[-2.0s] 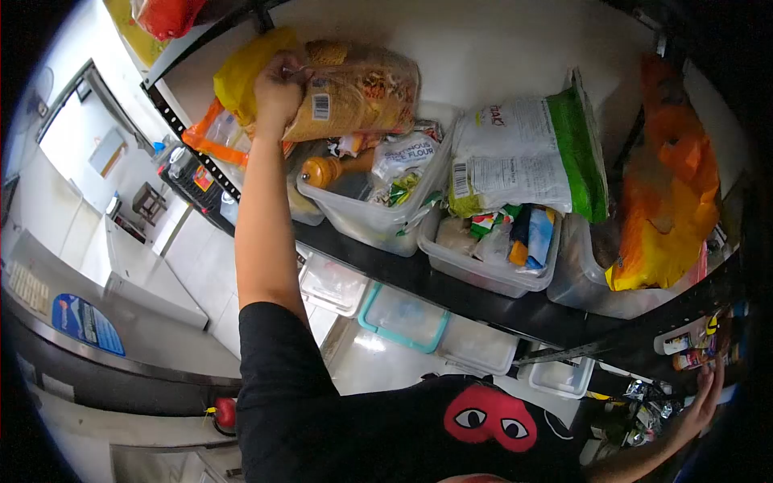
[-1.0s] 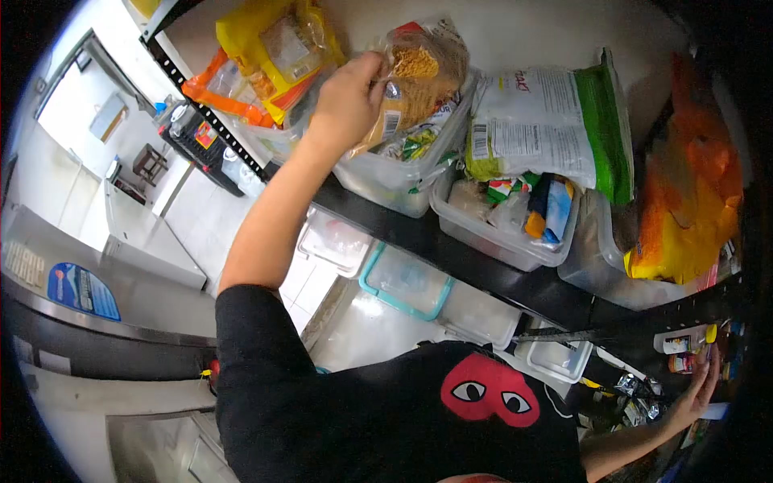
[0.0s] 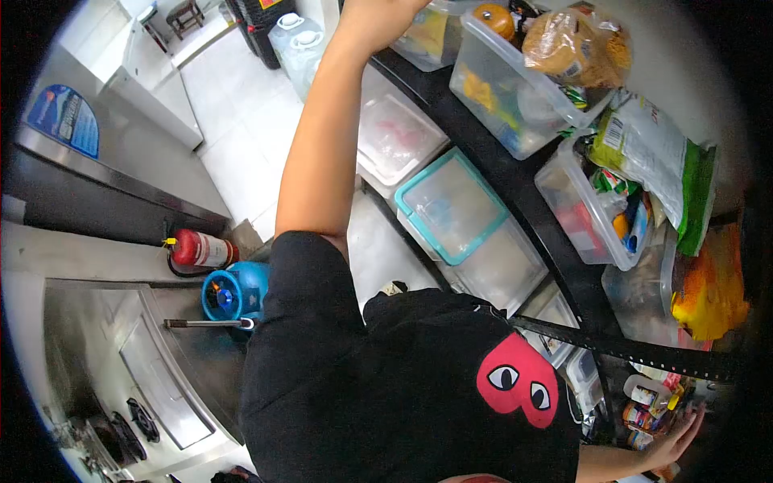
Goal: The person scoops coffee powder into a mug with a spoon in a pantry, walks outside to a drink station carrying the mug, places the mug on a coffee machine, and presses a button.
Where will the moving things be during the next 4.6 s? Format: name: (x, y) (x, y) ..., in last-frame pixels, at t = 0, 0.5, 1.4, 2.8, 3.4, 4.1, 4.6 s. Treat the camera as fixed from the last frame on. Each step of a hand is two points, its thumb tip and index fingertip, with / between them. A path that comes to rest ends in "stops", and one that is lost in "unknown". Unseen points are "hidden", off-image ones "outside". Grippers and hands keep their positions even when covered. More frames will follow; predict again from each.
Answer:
green and white snack bag: (652, 163) (652, 163) (666, 77) (694, 135) stops
clear bag of beige grains: hidden hidden (675, 181) hidden (684, 170) (675, 164) (659, 171)
large orange and yellow bag: (713, 284) (713, 284) (713, 284) (713, 284) (713, 284) (713, 284) (731, 286)
left hand: outside (537, 44)/(537, 37) (656, 88)/(671, 71) (672, 257)/(692, 255) (690, 209)/(698, 197) (674, 210)/(685, 197) (696, 326)/(726, 288)
right hand: (695, 418)/(703, 408) (692, 409)/(702, 400) (652, 447)/(659, 439) (619, 463)/(625, 459) (631, 455)/(638, 449) (644, 436)/(648, 430) (620, 465)/(628, 460)

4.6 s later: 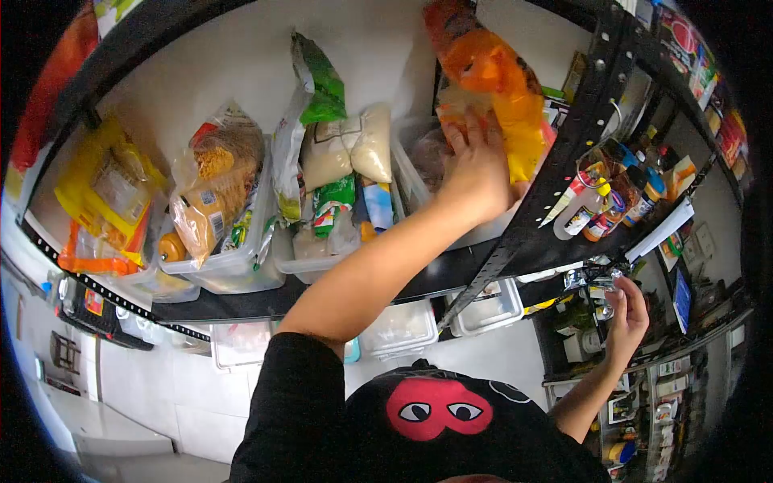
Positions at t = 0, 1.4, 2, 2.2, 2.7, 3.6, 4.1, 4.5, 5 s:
large orange and yellow bag: (495, 91) (574, 151) stops
white printed mug: hidden hidden hidden (668, 409) (668, 409) (668, 409) (670, 412) (663, 406) (583, 368)
metal spoon: hidden hidden hidden hidden hidden (685, 413) (681, 408) (679, 403) (615, 363)
left hand: (508, 170)/(483, 111) (411, 232)/(407, 225) (598, 357)/(606, 359) (609, 363)/(614, 373) (616, 384)/(628, 367) (640, 361)/(644, 361) (663, 416)/(660, 415) (654, 405)/(649, 409) (574, 384)/(568, 383)
right hand: (622, 292)/(623, 278) (627, 370)/(626, 360) (603, 383)/(600, 362) (610, 372)/(602, 364) (632, 364)/(618, 356) (665, 427)/(665, 426) (658, 443)/(656, 441) (621, 443)/(620, 442) (609, 361)/(607, 360)

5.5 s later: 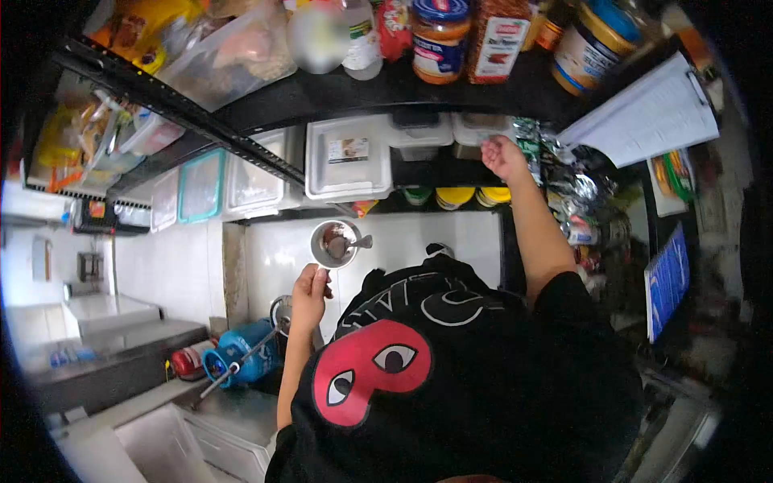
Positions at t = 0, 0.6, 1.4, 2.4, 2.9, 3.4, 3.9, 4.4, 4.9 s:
white printed mug: (335, 244) (390, 204) (386, 231) (431, 185) (437, 181) (399, 199) (410, 187) (452, 158) (450, 156)
metal spoon: (356, 244) (418, 192) (416, 227) (459, 186) (519, 144) hidden hidden hidden (499, 129)
left hand: (322, 269)/(328, 279) (378, 229)/(384, 239) (374, 257)/(379, 268) (417, 208)/(418, 217) (421, 202)/(423, 213) (388, 224)/(392, 235) (396, 210)/(397, 221) (439, 169)/(436, 181) (438, 164)/(439, 171)
right hand: (495, 135)/(488, 139) (522, 105)/(514, 105) (520, 93)/(515, 91) (464, 194)/(458, 184) (555, 147)/(543, 145) (504, 121)/(504, 126) (510, 130)/(510, 125) (526, 128)/(519, 127) (522, 136)/(512, 133)

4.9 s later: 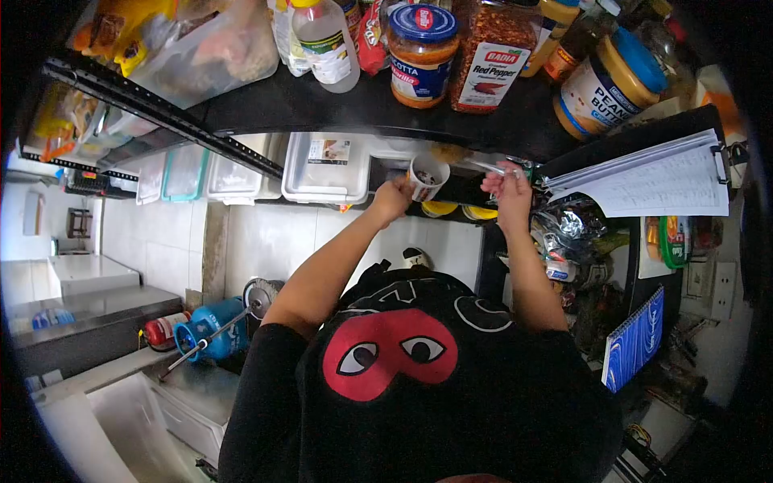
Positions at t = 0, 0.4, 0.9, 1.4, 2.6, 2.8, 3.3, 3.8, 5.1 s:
white printed mug: (428, 176) (420, 181) (406, 188) (405, 193) (412, 188) (412, 189) (407, 191) (412, 199) (405, 190)
metal spoon: (478, 163) (445, 189) hidden hidden hidden hidden (472, 170) (462, 179) hidden
left hand: (413, 184)/(414, 190) (400, 195)/(399, 204) (389, 203)/(387, 212) (386, 208)/(383, 219) (395, 203)/(395, 211) (395, 203)/(395, 211) (391, 206)/(389, 215) (391, 216)/(392, 221) (385, 206)/(385, 217)
right hand: (508, 169)/(498, 164) (471, 206)/(467, 196) (506, 155)/(504, 156) (492, 150)/(491, 149) (515, 152)/(503, 150) (517, 152)/(509, 152) (514, 176)/(503, 170) (505, 201)/(495, 191) (504, 144)/(499, 144)

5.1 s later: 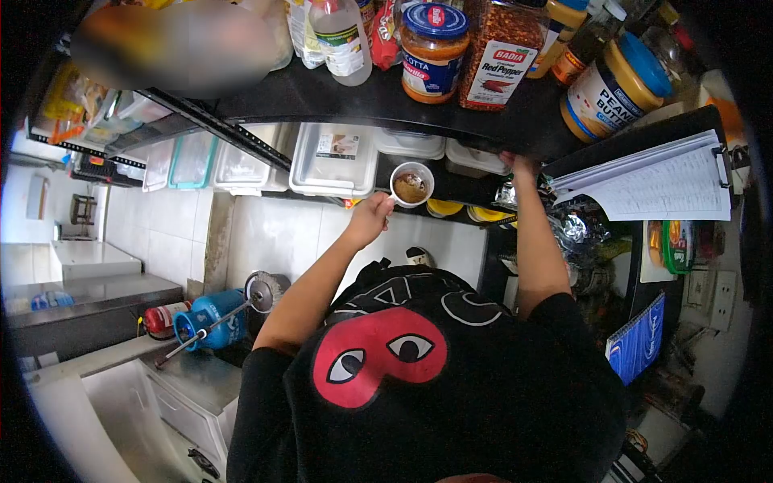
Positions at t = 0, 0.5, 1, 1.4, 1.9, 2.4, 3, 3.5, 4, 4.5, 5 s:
white printed mug: (412, 185) (412, 182) (390, 196) (324, 233) (273, 269) (235, 322) (173, 311) (129, 291) (87, 255) (62, 224) (57, 236)
metal spoon: hidden (476, 164) (405, 219) (338, 251) (289, 278) (250, 324) (182, 318) (134, 295) (89, 255) (63, 221) (58, 233)
left hand: (392, 200)/(391, 211) (396, 196)/(396, 205) (372, 218)/(374, 228) (313, 259)/(320, 266) (272, 294)/(281, 297) (239, 342)/(249, 344) (177, 323)/(184, 322) (131, 301)/(135, 299) (86, 263)/(88, 263) (61, 230)/(62, 230) (56, 241)/(57, 240)
right hand: (511, 146)/(506, 145) (512, 168)/(501, 165) (468, 170)/(459, 149) (501, 128)/(507, 117) (473, 117)/(481, 102) (450, 166)/(462, 142) (285, 214)/(292, 216) (137, 223)/(140, 224) (86, 222)/(88, 223) (73, 178)/(76, 177) (54, 201)/(55, 201)

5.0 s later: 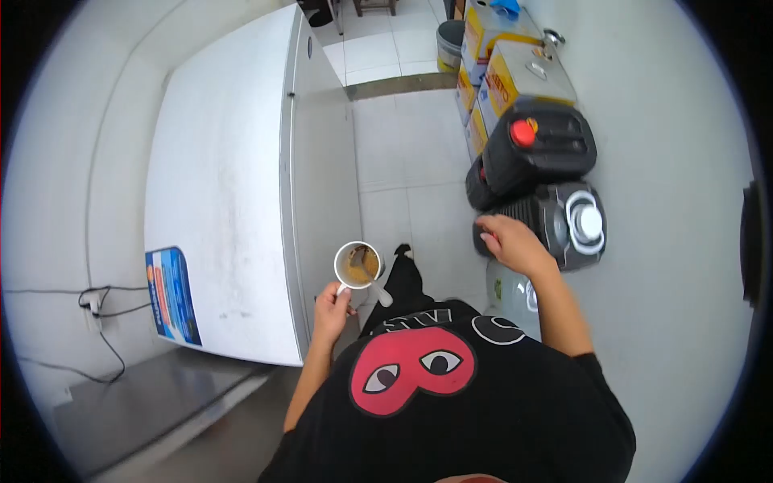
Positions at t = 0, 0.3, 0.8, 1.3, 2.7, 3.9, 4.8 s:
white printed mug: (359, 264) (352, 115) (345, 14) outside (237, 3) (138, 76) (124, 81)
metal spoon: (374, 285) (361, 134) (357, 19) outside outside (141, 72) (125, 81)
left hand: (346, 288)/(350, 289) (336, 133)/(341, 136) (339, 19)/(339, 23) outside (239, 2)/(242, 2) (137, 75)/(140, 75) (122, 85)/(123, 85)
right hand: (487, 237)/(484, 222) (495, 151)/(492, 144) outside outside outside (141, 50)/(140, 52) (123, 62)/(123, 63)

